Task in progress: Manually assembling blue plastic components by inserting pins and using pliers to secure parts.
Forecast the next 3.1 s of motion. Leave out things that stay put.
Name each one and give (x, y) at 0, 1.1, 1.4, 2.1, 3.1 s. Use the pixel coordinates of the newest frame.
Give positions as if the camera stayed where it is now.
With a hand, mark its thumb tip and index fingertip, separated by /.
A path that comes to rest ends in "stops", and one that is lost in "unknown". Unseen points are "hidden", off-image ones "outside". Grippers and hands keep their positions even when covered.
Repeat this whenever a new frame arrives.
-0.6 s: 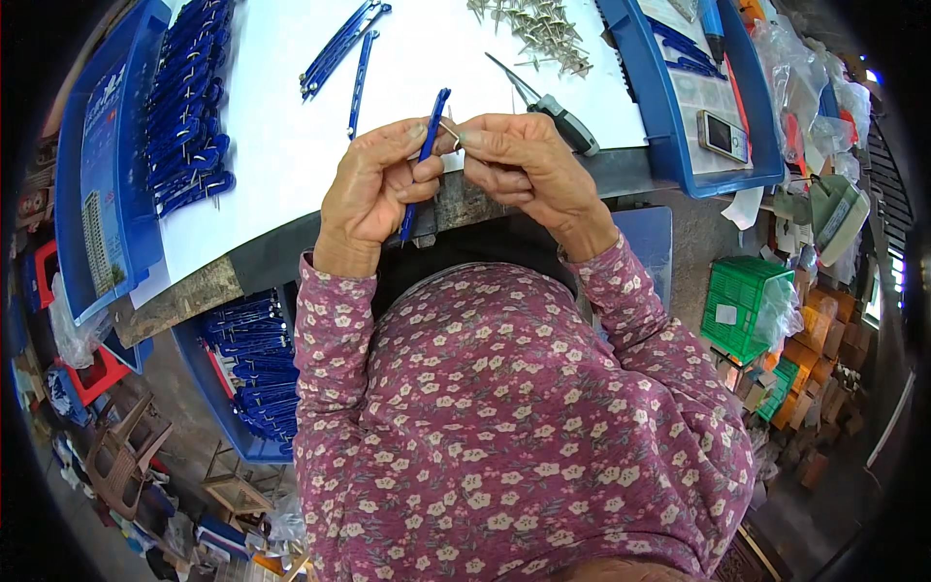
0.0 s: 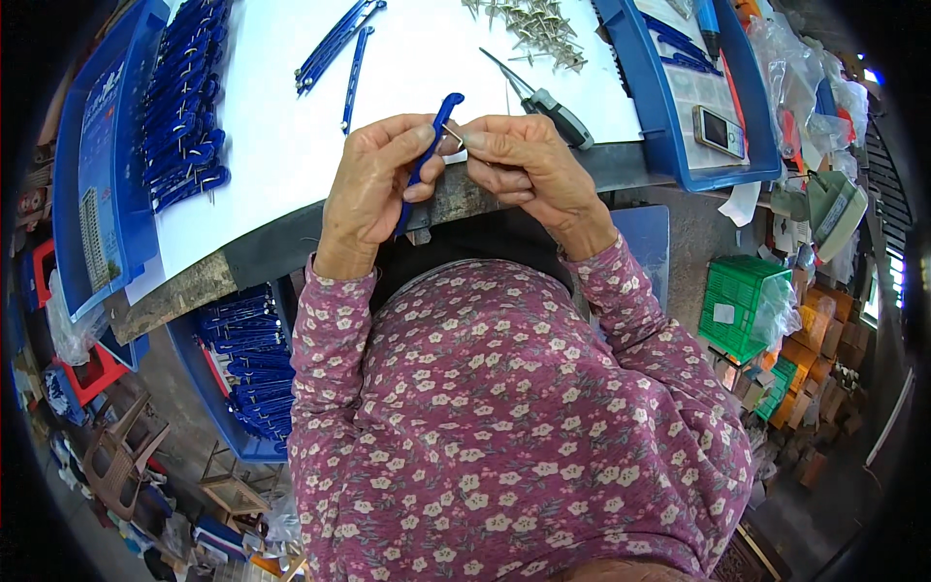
left hand: (427, 124)/(448, 126) (449, 145)/(448, 135) (452, 144)/(452, 134) (451, 142)/(449, 134) (461, 152)/(462, 143)
right hand: (478, 132)/(452, 148) (469, 155)/(453, 153) stops

